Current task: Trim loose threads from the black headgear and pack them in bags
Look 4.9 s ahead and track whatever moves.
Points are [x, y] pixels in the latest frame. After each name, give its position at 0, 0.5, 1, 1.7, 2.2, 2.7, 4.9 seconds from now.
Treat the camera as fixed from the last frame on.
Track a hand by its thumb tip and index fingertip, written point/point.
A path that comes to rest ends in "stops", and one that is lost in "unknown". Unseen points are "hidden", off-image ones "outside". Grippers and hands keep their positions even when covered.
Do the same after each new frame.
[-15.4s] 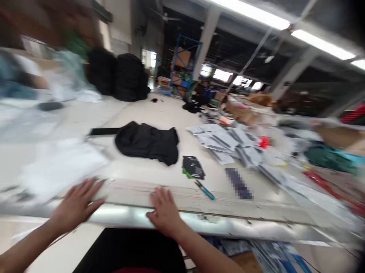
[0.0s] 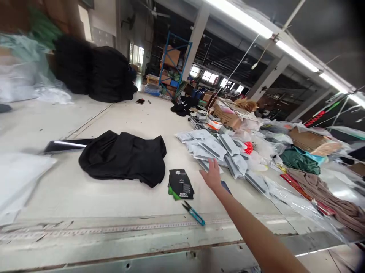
grey Rockbros packet: [213, 147] [214, 148] [192, 161] [140, 218] [137, 222] [137, 215] hidden
bunch of grey Rockbros packets: hidden hidden [209, 161] [191, 168] [201, 159] [185, 168] hidden
right hand: [201, 169]/[207, 160] [205, 157]/[203, 151] [200, 170]/[197, 160] [193, 168]/[198, 169] [204, 160]/[209, 164] [198, 167]/[200, 171] [138, 230]/[136, 230]

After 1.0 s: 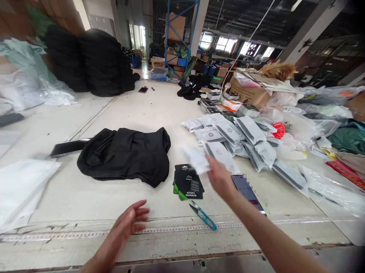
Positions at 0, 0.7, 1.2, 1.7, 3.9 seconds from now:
grey Rockbros packet: [196, 159] [128, 236] [127, 237] [125, 232] hidden
bunch of grey Rockbros packets: [220, 155] [200, 162] [211, 152] [187, 168] hidden
left hand: [131, 209]/[144, 204] [114, 223]/[124, 208] [117, 222]/[122, 211] [119, 223]/[126, 209] unknown
right hand: [208, 168]/[204, 155] [202, 162]/[208, 163] [215, 153]/[221, 156] [202, 168]/[207, 171] [135, 239]/[135, 237]

